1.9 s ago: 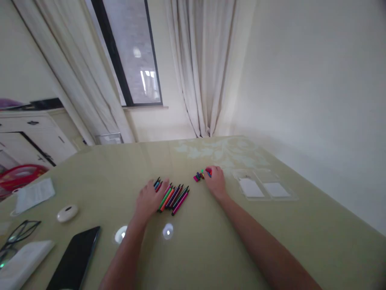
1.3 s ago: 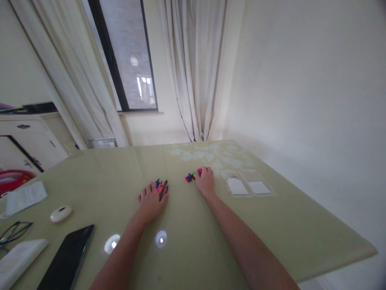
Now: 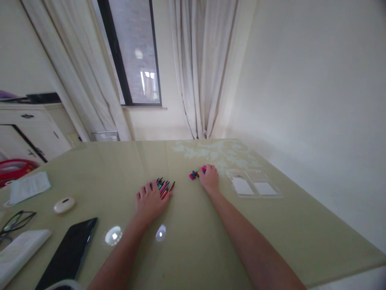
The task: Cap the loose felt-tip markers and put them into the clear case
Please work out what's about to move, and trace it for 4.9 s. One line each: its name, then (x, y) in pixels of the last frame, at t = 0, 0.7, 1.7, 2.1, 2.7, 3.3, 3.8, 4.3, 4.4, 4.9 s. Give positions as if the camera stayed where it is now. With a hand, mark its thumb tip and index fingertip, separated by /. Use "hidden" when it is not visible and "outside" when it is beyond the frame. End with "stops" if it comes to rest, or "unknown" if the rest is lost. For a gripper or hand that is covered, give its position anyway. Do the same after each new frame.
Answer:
dark green marker: hidden hidden hidden hidden (173, 190) (177, 182) (173, 182) stops
bunch of colored markers: (164, 189) (160, 188) (153, 192) (157, 189) (161, 188) (167, 185) (164, 187) (157, 185) (157, 185) (153, 185)
pile of colored marker caps: (197, 173) (196, 173) (193, 175) (192, 176) (192, 177) (192, 176) (192, 182) (190, 179) (189, 178) (191, 183)
left hand: (170, 191)/(155, 182) (161, 190)/(152, 182) (174, 194)/(174, 183) (178, 210)/(178, 192) (170, 210)/(175, 195) (172, 193)/(169, 177) (159, 183)/(154, 172) (185, 193)/(186, 183) (190, 197)/(193, 190) (179, 191)/(180, 193)
right hand: (201, 168)/(202, 168) (197, 168)/(201, 166) (191, 175)/(190, 174) (188, 175)/(191, 174) (188, 176)/(191, 174) (190, 174)/(190, 175) (197, 168)/(196, 170) (187, 180)/(188, 180) (187, 180)/(187, 181) (193, 172)/(190, 171)

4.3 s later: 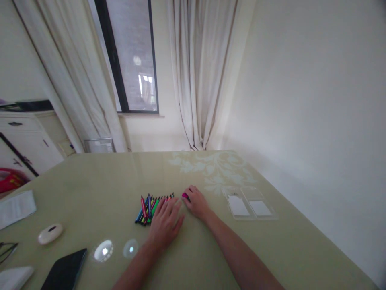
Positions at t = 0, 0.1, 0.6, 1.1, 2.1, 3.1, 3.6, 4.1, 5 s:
clear plastic case: (249, 204) (249, 204) (249, 204) (248, 204) (228, 200) stops
dark green marker: (169, 207) (169, 207) (169, 207) (169, 207) (169, 202) (178, 203) (181, 206) (185, 210) (185, 243)
dark green marker cap: hidden hidden hidden hidden hidden (199, 201) (197, 204) (195, 209) (198, 237)
left hand: (180, 214)/(182, 203) (186, 218)/(189, 210) (174, 212)/(175, 213) (188, 216)/(192, 209) (168, 207)/(168, 204) (178, 207)/(176, 203) (180, 210)/(179, 207) (181, 213)/(181, 209) (162, 202)/(162, 204)
right hand: (183, 197)/(183, 197) (183, 197)/(183, 199) (189, 190)/(186, 189) (241, 205)/(244, 200) (183, 209)/(184, 208) (200, 203)/(199, 201) (197, 207)/(197, 203) (197, 211)/(197, 208) (200, 235)/(199, 234)

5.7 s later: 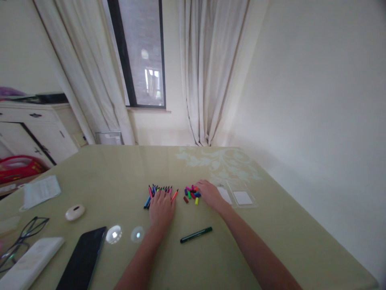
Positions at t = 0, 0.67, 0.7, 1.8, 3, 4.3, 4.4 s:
orange marker: (174, 197) (183, 191) (184, 190) (186, 196) (192, 202) (190, 230) (190, 230)
pink marker: (170, 192) (170, 192) (170, 192) (170, 192) (170, 192) (172, 185) (175, 185)
orange marker cap: (202, 191) (206, 194) (206, 193) (205, 195) (203, 202) (201, 223) (201, 223)
left hand: (173, 198)/(170, 196) (182, 194)/(181, 196) (182, 194)/(182, 196) (185, 197)/(183, 195) (190, 203)/(190, 200) (171, 189)/(172, 191) (172, 188)/(173, 190)
right hand: (198, 190)/(194, 191) (203, 196)/(202, 191) (203, 196)/(202, 192) (204, 197)/(203, 193) (200, 202)/(198, 201) (189, 186)/(189, 188) (190, 186)/(189, 186)

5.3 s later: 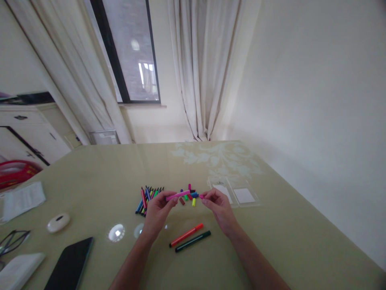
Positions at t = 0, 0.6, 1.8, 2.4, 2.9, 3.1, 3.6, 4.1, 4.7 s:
pink marker: (180, 195) (180, 196) (188, 203) (188, 203) (189, 205) (186, 215) (178, 230) (181, 227) (181, 227)
brown marker: hidden hidden (161, 194) (161, 194) (161, 194) (162, 194) (162, 195) (169, 191) (177, 190)
pink marker cap: (202, 197) (206, 193) (203, 201) (202, 201) (204, 204) (202, 212) hidden hidden hidden
brown marker cap: (182, 201) (182, 201) (182, 201) (182, 201) (182, 201) (182, 201) (182, 201) (186, 199) (190, 197)
left hand: (178, 198)/(176, 195) (178, 199)/(177, 195) (184, 205)/(185, 201) (184, 205)/(184, 201) (187, 208)/(188, 204) (178, 199)/(181, 202) (162, 199)/(160, 201) (168, 194)/(167, 195) (172, 193)/(173, 190)
right hand: (202, 200)/(206, 200) (204, 196)/(205, 191) (198, 205)/(200, 201) (198, 205)/(198, 202) (196, 207)/(196, 204) (191, 216)/(190, 214) (189, 221)/(186, 218) (186, 204)/(183, 202) (188, 212)/(185, 211)

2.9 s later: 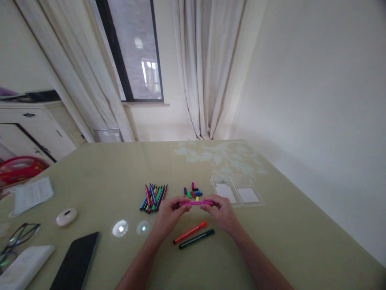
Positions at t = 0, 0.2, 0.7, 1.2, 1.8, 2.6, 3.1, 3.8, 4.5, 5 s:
pink marker: (194, 203) (192, 213) (184, 228) (187, 226) stops
brown marker: (165, 192) (165, 192) (166, 193) (173, 189) (181, 188) (187, 192) (185, 191) (186, 192) (179, 186) (180, 186)
pink marker cap: (208, 202) (206, 211) hidden hidden hidden (203, 219) stops
brown marker cap: (186, 200) (186, 200) (186, 200) (189, 198) (194, 195) (203, 189) (206, 187) (205, 192) (196, 204) (190, 212)
left hand: (191, 206)/(192, 203) (182, 198)/(185, 200) (166, 197)/(164, 199) (172, 192)/(170, 193) (176, 191)/(176, 188) (181, 196)/(179, 192) (180, 195)/(178, 192) (181, 195)/(179, 192) (175, 190)/(173, 187) (175, 190)/(173, 188)
right hand: (200, 205)/(199, 203) (195, 214)/(193, 212) (193, 219)/(189, 216) (190, 202)/(186, 200) (191, 211)/(189, 209) (206, 191)/(206, 187) (209, 191)/(211, 189) (207, 196)/(204, 191) (185, 218)/(182, 218) (192, 213)/(188, 214)

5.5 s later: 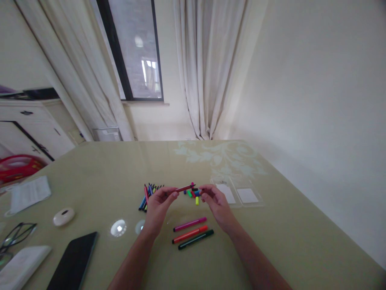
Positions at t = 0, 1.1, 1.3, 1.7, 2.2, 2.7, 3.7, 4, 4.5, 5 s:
brown marker: (183, 189) (188, 196) (189, 196) (190, 198) (186, 225) stops
bright green marker: hidden (158, 192) (158, 192) (158, 192) (158, 192) (160, 195) (182, 194) (184, 195) (187, 199) (189, 201)
brown marker cap: (200, 190) (200, 194) (200, 195) (200, 198) (198, 220) (199, 220) stops
bright green marker cap: (189, 194) (189, 194) (189, 194) (189, 194) (189, 194) (187, 196) (206, 192) (206, 192) (203, 197) (203, 199)
left hand: (178, 193)/(176, 190) (184, 199)/(184, 195) (184, 200)/(184, 196) (185, 201)/(185, 198) (158, 193)/(156, 195) (159, 197)/(157, 199) (183, 197)/(181, 192) (184, 198)/(182, 195) (185, 201)/(185, 197) (187, 202)/(186, 199)
right hand: (202, 193)/(199, 189) (203, 195)/(200, 192) (202, 196)/(200, 195) (200, 198)/(198, 198) (195, 215)/(194, 218) (190, 196)/(189, 195) (206, 195)/(205, 190) (206, 195)/(205, 190) (203, 199)/(200, 195) (204, 200)/(201, 197)

